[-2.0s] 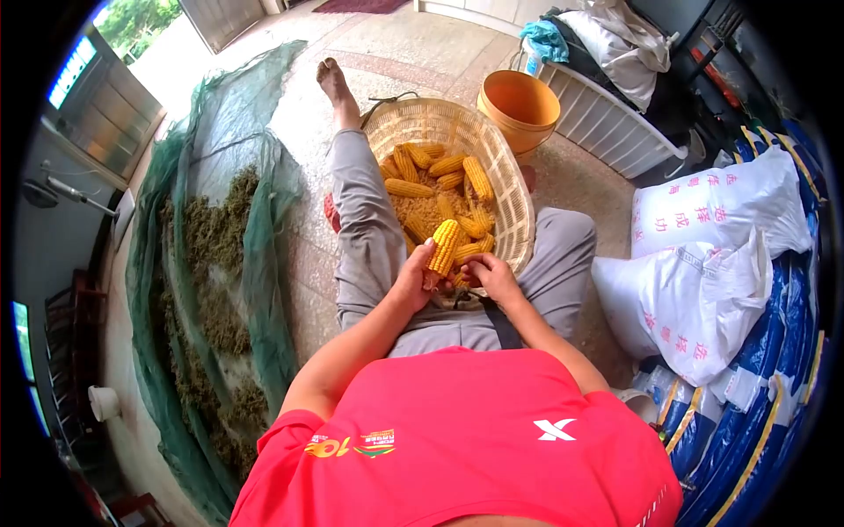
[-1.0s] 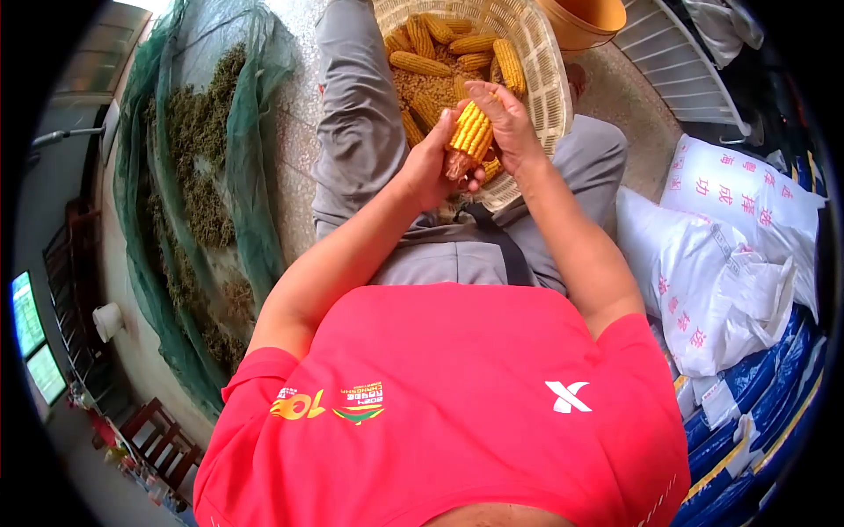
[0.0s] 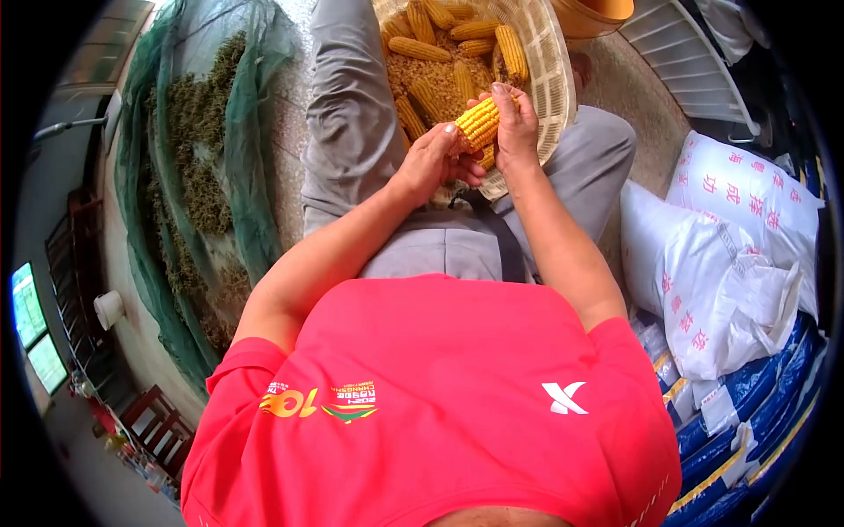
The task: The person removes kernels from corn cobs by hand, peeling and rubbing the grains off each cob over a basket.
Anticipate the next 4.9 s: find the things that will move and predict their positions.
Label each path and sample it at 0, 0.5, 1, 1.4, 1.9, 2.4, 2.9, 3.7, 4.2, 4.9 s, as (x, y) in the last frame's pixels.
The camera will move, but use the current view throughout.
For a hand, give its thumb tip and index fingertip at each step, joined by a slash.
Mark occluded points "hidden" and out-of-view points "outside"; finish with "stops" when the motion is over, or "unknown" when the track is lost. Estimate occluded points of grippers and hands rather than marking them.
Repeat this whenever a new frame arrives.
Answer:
partly shelled yellow corn cob: (477, 124) (470, 128) (463, 133) (469, 139) (463, 139) (466, 133) (476, 141) (474, 159) (472, 150) (444, 135)
left hand: (451, 124)/(472, 132) (450, 133)/(449, 135) (437, 136)/(433, 143) (452, 148)/(439, 150) (442, 145)/(437, 155) (442, 128)/(438, 141) (452, 139)/(454, 147) (444, 144)/(451, 162) (440, 139)/(452, 146) (411, 133)/(426, 140)
right hand: (498, 88)/(497, 88) (483, 94)/(483, 96) (471, 99)/(469, 102) (481, 101)/(478, 106) (471, 101)/(473, 102) (476, 94)/(477, 89) (488, 102)/(487, 98) (494, 121)/(499, 128) (495, 119)/(499, 121) (459, 99)/(464, 97)

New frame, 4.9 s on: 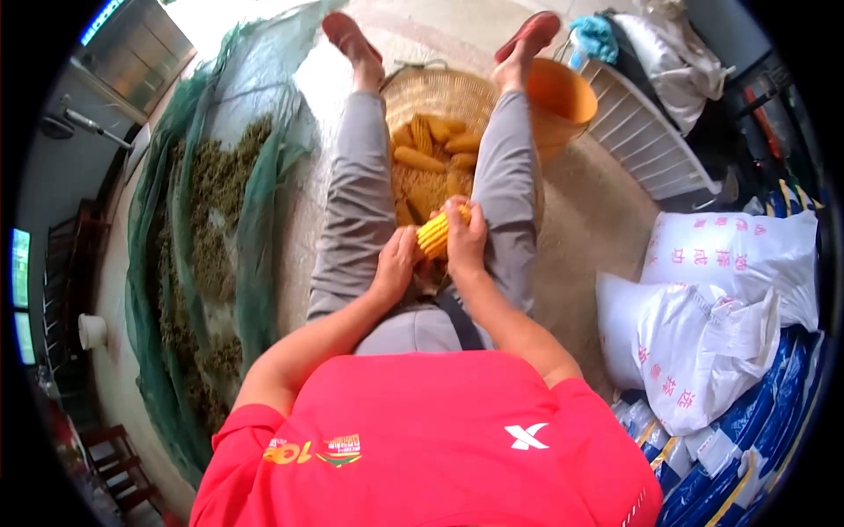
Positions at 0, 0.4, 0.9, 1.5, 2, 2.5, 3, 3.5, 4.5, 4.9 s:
partly shelled yellow corn cob: (435, 233) (447, 213) (444, 217) (442, 215) (446, 190) (444, 198) (444, 197) (443, 203) stops
left hand: (410, 230)/(421, 237) (425, 211)/(437, 216) (416, 211)/(431, 217) (422, 214)/(431, 223) (440, 199)/(437, 196) (420, 196)/(432, 207) (424, 193)/(435, 198) (420, 199)/(429, 203) (421, 209)/(428, 210) (423, 209)/(425, 202)
right hand: (449, 203)/(452, 202) (464, 182)/(465, 182) (459, 188)/(462, 187) (459, 184)/(464, 184) (462, 160)/(467, 163) (461, 165)/(464, 167) (461, 165)/(463, 168) (457, 171)/(461, 173) (449, 177)/(454, 178) (451, 176)/(457, 174)

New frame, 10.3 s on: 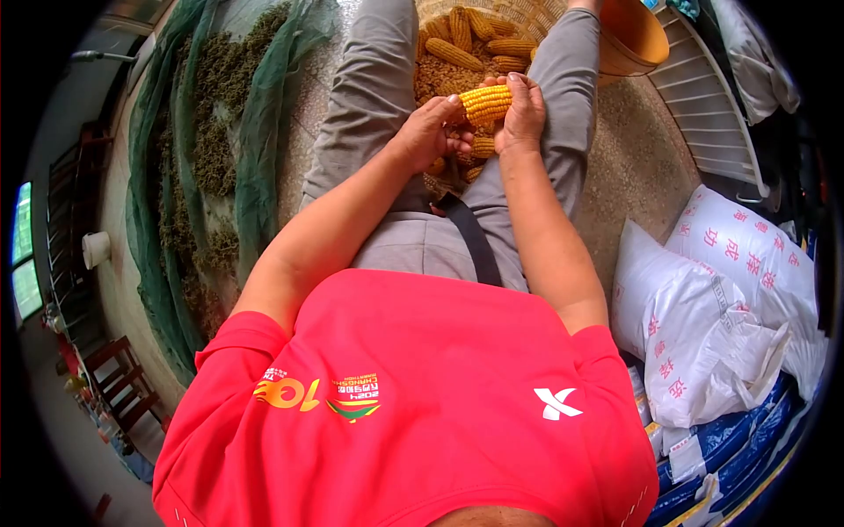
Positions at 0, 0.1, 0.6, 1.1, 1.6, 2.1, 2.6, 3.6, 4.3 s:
partly shelled yellow corn cob: (484, 104) (485, 103) (484, 103) (484, 104) (485, 110) (476, 97) (445, 69) (445, 77) (445, 79)
left hand: (452, 96)/(465, 103) (454, 99)/(463, 101) (460, 108)/(465, 102) (462, 110)/(465, 100) (468, 122)/(470, 109) (452, 92)/(476, 102) (436, 80)/(451, 81) (447, 56)/(444, 63) (447, 57)/(446, 63)
right hand: (511, 76)/(511, 76) (511, 76)/(511, 76) (513, 76)/(511, 76) (512, 77)/(512, 75) (510, 78)/(511, 77) (500, 70)/(492, 73) (461, 87)/(466, 86) (469, 81)/(471, 91) (475, 85)/(478, 91)

